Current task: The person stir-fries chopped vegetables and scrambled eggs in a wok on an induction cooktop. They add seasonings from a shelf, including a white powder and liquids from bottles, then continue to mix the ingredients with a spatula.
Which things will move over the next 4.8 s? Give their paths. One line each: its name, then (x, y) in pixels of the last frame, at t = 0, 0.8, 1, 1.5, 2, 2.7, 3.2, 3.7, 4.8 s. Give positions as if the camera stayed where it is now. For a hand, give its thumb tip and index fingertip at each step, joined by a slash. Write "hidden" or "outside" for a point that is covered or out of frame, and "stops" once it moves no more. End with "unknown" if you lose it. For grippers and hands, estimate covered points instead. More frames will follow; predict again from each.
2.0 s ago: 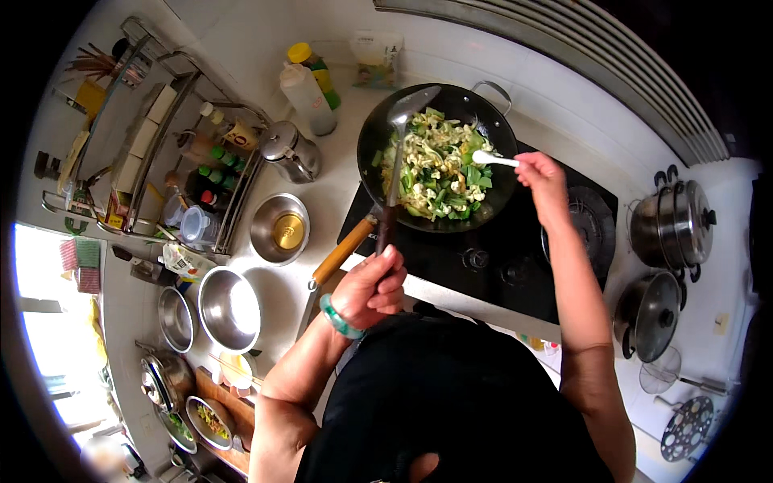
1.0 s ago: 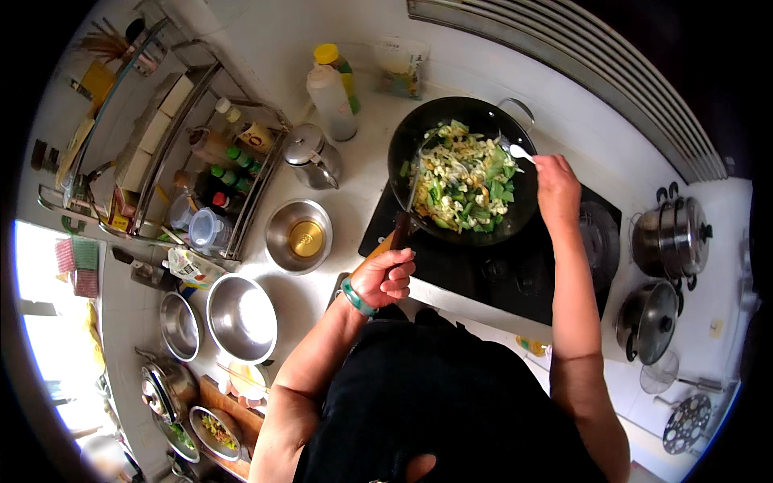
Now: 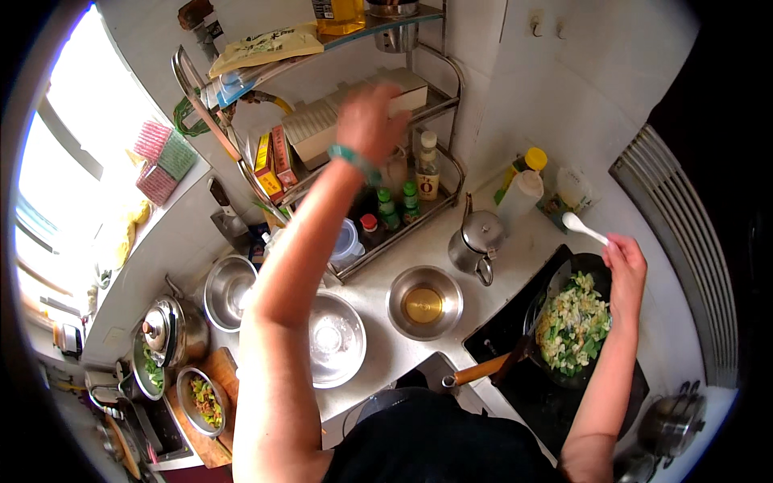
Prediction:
small white plastic spoon: (585, 229) (501, 147) (477, 129) (419, 90) (509, 103) (609, 324) (607, 345) (508, 113) hidden
long seasoning box lid: (344, 106) (348, 87) (349, 88) (351, 88) (343, 91) (337, 70) (339, 74) (340, 90) (357, 102)
left hand: (408, 116)/(394, 91) (403, 69)/(377, 57) (404, 70)/(376, 55) (402, 71)/(375, 55) (394, 69)/(373, 58) (365, 60)/(349, 49) (370, 63)/(356, 53) (392, 77)/(370, 61) (474, 346)/(475, 329)
right hand: (610, 245)/(607, 238) (423, 83)/(418, 81) (419, 87)/(415, 87) (440, 84)/(437, 83) (544, 114)/(537, 108) (618, 340)/(618, 334) (617, 359)/(617, 355) (543, 127)/(537, 120) (492, 387)/(498, 368)

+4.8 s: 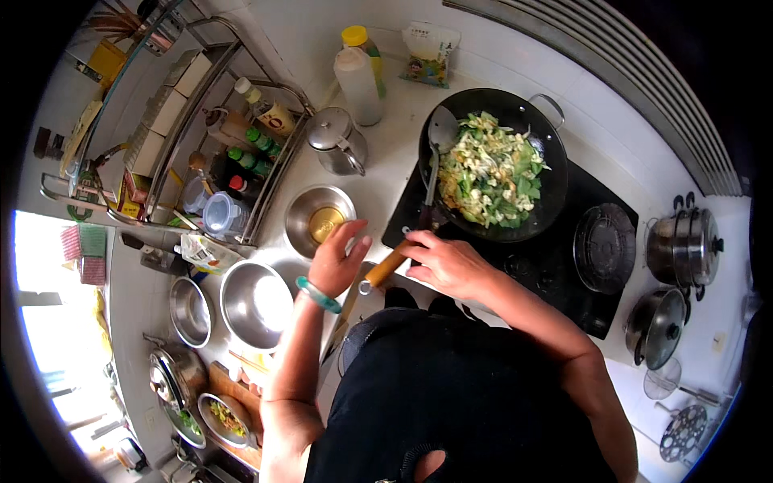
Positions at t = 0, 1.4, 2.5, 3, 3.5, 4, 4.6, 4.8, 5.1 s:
metal spatula with dark handle: (431, 187) (520, 172) (580, 195) (536, 185) (558, 145) (520, 192) (547, 226) (558, 201) (576, 173)
left hand: (367, 241)/(363, 224) (418, 261)/(398, 253) (417, 262)/(398, 256) (419, 264)/(401, 252) stops
right hand: (409, 276)/(409, 252) (567, 194)/(550, 173) (618, 237)/(614, 217) (565, 206)/(556, 200) (590, 176)/(585, 165) (585, 230)/(569, 207) (586, 271)/(583, 247) (588, 250)/(587, 227) (606, 211)/(600, 202)

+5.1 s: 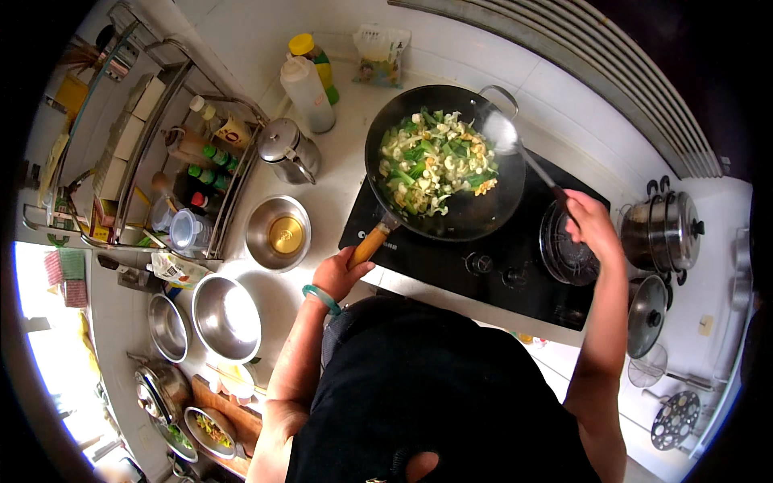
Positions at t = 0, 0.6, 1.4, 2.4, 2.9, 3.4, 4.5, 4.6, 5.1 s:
metal spatula with dark handle: (534, 164) (514, 150) (526, 210) (472, 194) (523, 185) (480, 151) (495, 189) (499, 185) (507, 195)
small steel bowl of yellowish liquid: (278, 233) (278, 233) (278, 233) (293, 188) (346, 118) (339, 108) (278, 242) (273, 240) (331, 180)
left hand: (373, 266)/(356, 254) (373, 266)/(355, 255) (356, 260)/(344, 251) (281, 229)/(286, 229) (320, 149)/(318, 144) (321, 144)/(322, 141) (278, 273)/(282, 274) (275, 273)/(279, 274) (312, 220)/(317, 219)
right hand: (568, 201)/(562, 193) (559, 185)/(552, 170) (594, 252)/(580, 224) (529, 236)/(516, 213) (566, 238)/(562, 210) (514, 189)/(508, 175) (530, 231)/(527, 208) (542, 233)/(539, 209) (546, 240)/(542, 216)

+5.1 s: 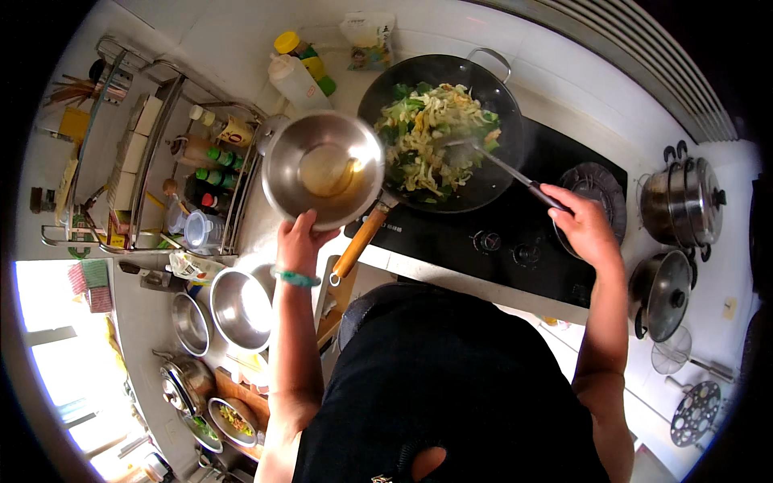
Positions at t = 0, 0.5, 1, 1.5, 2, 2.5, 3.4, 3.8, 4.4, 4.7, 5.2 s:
black wok with wooden handle: (442, 133) (442, 133) (442, 133) (442, 133) (442, 133) (440, 134) (436, 148) stops
metal spatula with dark handle: (505, 167) (533, 146) (494, 125) (531, 161) (502, 160) (526, 128) (529, 184) (487, 197) (453, 122) (505, 157) (549, 210)
small steel bowl of yellowish liquid: (322, 169) (421, 79) (376, 80) (284, 238) stops
left hand: (309, 209)/(315, 208) (389, 102)/(380, 96) (362, 115)/(369, 117) (286, 268)/(294, 267) (290, 254)/(307, 251) (378, 260)/(362, 232) (365, 268)/(354, 240) (367, 265)/(356, 243) stops
right hand: (551, 213)/(545, 187) (564, 196)/(559, 178) (528, 159)/(519, 147) (587, 203)/(575, 177) (552, 205)/(544, 181) (564, 165)/(555, 156) (597, 237)/(585, 204) (543, 242)/(532, 215) (506, 145)/(483, 130) (550, 206)/(545, 174) (610, 254)/(595, 220)

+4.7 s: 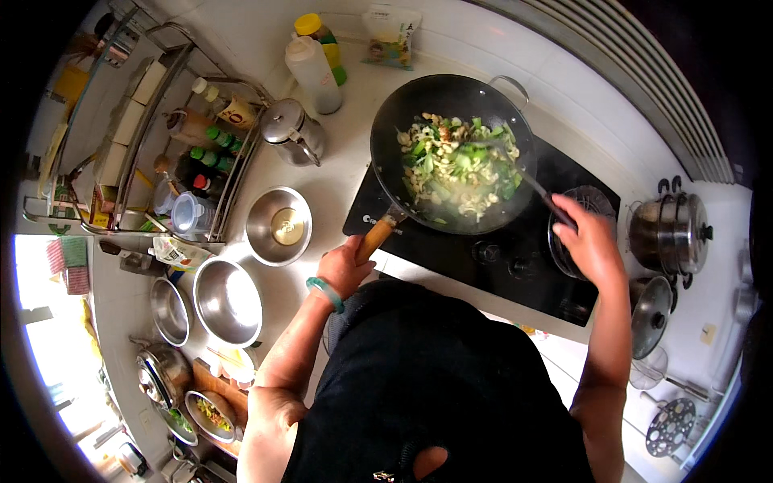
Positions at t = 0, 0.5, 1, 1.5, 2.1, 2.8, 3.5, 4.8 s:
metal spatula with dark handle: (522, 175) (559, 232) (549, 172) (485, 143) (506, 138) (537, 227) (522, 169) (512, 169)
right hand: (559, 227)/(558, 197) (610, 278)/(601, 246) (599, 219)/(590, 195) (545, 169)/(531, 157) (543, 176)/(537, 157) (589, 266)/(579, 236) (558, 212)/(552, 198) (552, 218)/(549, 191)

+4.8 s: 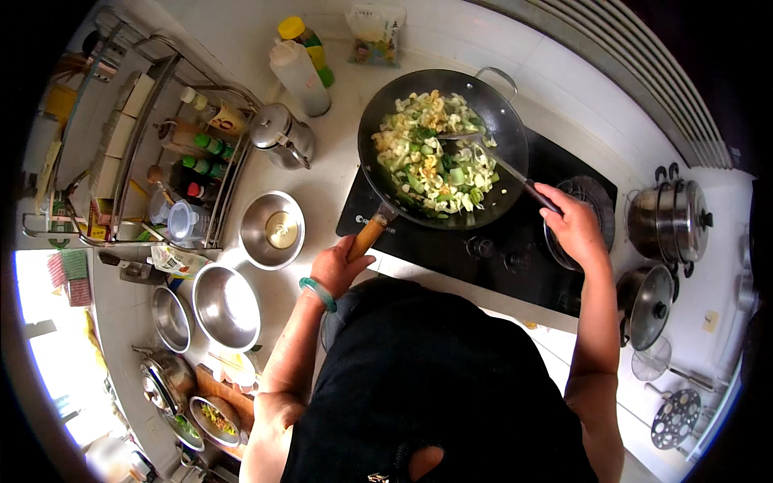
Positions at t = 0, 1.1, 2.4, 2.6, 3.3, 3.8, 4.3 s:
metal spatula with dark handle: (501, 163) (459, 176) (489, 188) (470, 173) (535, 203) (533, 148) (486, 138)
left hand: (372, 259)/(355, 241) (375, 260)/(357, 240) (377, 259)/(360, 245) (376, 258)/(359, 242) (374, 259)/(357, 240) (375, 259)/(357, 241) (341, 218)/(329, 204)
right hand: (544, 211)/(541, 184) (552, 207)/(521, 190) (548, 232)/(541, 205) (525, 217)/(520, 191) (589, 240)/(580, 213) (572, 199)/(569, 183) (519, 175)/(518, 153)

